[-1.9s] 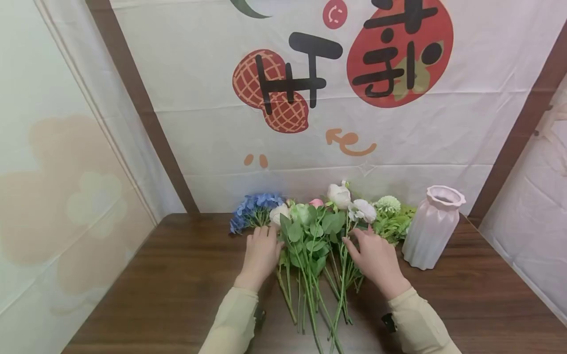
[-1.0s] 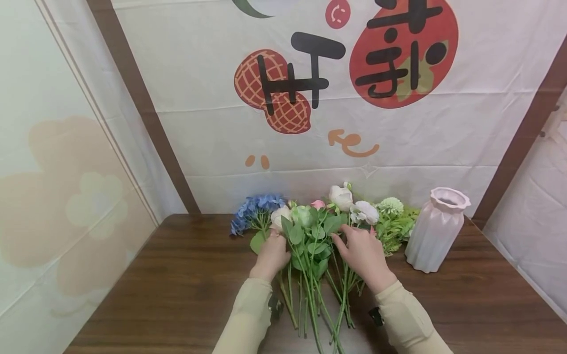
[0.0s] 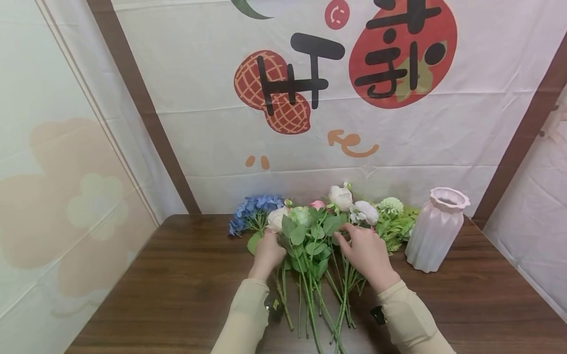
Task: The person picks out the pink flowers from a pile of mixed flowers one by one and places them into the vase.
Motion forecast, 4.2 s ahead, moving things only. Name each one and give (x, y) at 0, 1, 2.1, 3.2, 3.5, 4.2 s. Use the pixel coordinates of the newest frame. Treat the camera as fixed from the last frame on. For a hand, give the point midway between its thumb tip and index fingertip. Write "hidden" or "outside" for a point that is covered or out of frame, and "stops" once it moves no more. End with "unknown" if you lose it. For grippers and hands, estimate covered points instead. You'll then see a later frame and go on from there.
pink peony spray with bud: hidden (275, 205) (261, 188) (265, 163) (269, 163) (280, 173)
cream rose: (277, 218) (281, 208) (287, 204) hidden hidden hidden
left hand: (266, 249) (268, 231) (257, 212) (265, 191) (272, 187) (289, 192)
right hand: (325, 232) (318, 228) (309, 212) (308, 203) stops

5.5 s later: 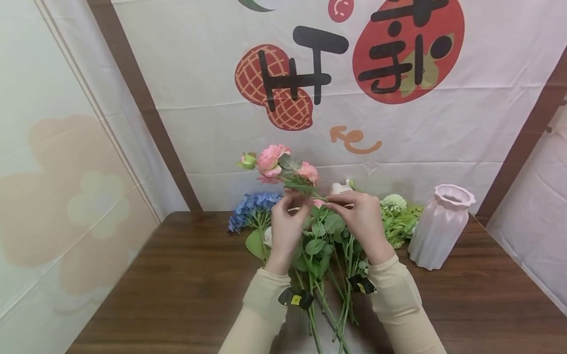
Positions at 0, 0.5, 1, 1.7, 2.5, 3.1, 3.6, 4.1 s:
pink peony spray with bud: (291, 174) (301, 161) (324, 140) (377, 106) (406, 118) (420, 130) (425, 141) (421, 144)
left hand: (299, 196) (275, 204) (256, 211) (232, 220) (215, 229) (207, 233) stops
right hand: (313, 202) (327, 189) (350, 169) (395, 144) (412, 158) (421, 170) (425, 180) (421, 177)

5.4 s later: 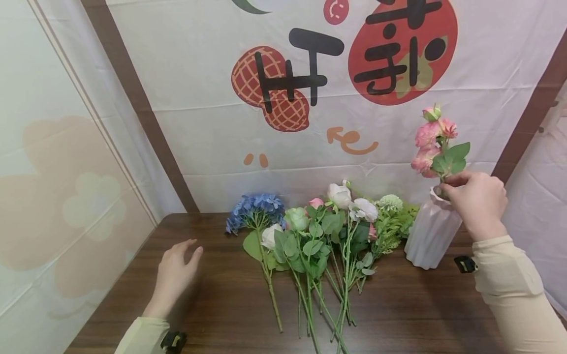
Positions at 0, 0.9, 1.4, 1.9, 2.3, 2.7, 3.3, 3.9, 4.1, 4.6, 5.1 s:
pink peony spray with bud: (439, 154) (438, 166) stops
pale green rose: (297, 218) (297, 218) (297, 218) (297, 218) (297, 218) (297, 218) (297, 218) (297, 218) (297, 218) (297, 218) (285, 220)
left hand: (187, 243) (183, 245) (182, 245) (191, 238) (210, 232) (232, 228) (259, 226) (286, 231) (295, 235) (306, 249) (285, 241)
right hand: (431, 183) (427, 189) (425, 188) (429, 189) (437, 173) (411, 169) (373, 190) (345, 204) (341, 205) (345, 205) (350, 202)

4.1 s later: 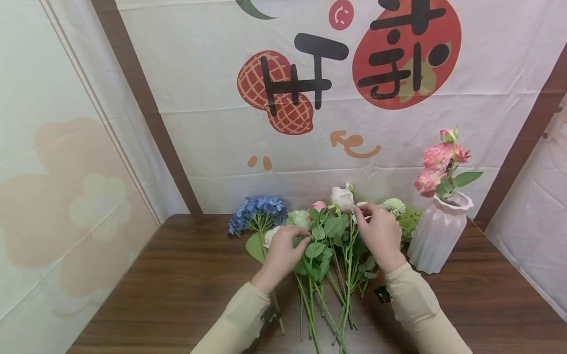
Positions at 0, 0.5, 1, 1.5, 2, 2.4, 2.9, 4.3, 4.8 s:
single pink rose: hidden hidden hidden (304, 229) (304, 229) (304, 229) (304, 231) (298, 198) (294, 184)
pale green rose: (300, 219) (300, 219) (289, 222) (274, 224) (270, 225) (266, 228) stops
white rose: (342, 198) (342, 198) (341, 197) (308, 189) (310, 191) stops
left hand: (298, 236) (309, 251) (288, 242) (270, 237) (269, 245) (279, 245) (281, 245) (285, 222) (284, 209)

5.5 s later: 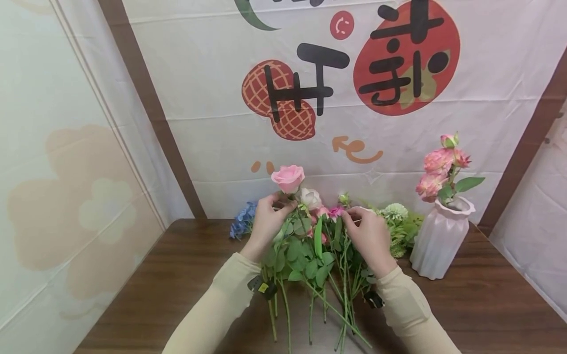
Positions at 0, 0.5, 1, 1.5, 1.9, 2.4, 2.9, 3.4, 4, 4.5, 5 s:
single pink rose: (288, 179) (279, 177) (282, 181) (285, 184) (286, 186) (292, 188) (295, 187) (302, 182) (316, 171) (326, 157) (334, 149)
left hand: (284, 202) (283, 198) (291, 198) (294, 199) (296, 202) (301, 204) (300, 205) (279, 211) (263, 223) (237, 233) (214, 238)
right hand: (330, 213) (321, 207) (316, 207) (310, 210) (310, 214) (313, 217) (316, 216) (324, 210) (340, 197) (353, 181) (363, 169)

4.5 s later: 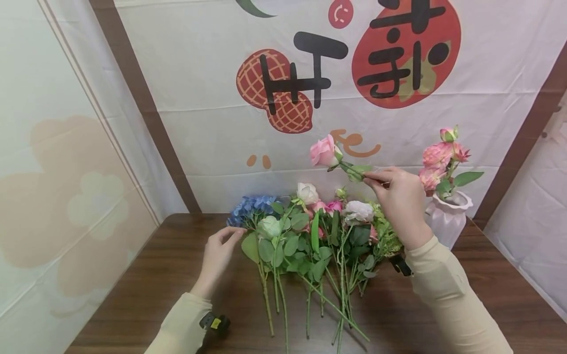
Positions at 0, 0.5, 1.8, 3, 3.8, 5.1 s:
single pink rose: (324, 151) (332, 143) (404, 126) (421, 143) (436, 151) (455, 175)
left hand: (232, 229) (209, 234) (191, 239) (185, 243) (178, 246) (178, 246)
right hand: (352, 176) (361, 164) (412, 163) (421, 160) (430, 168) (437, 194)

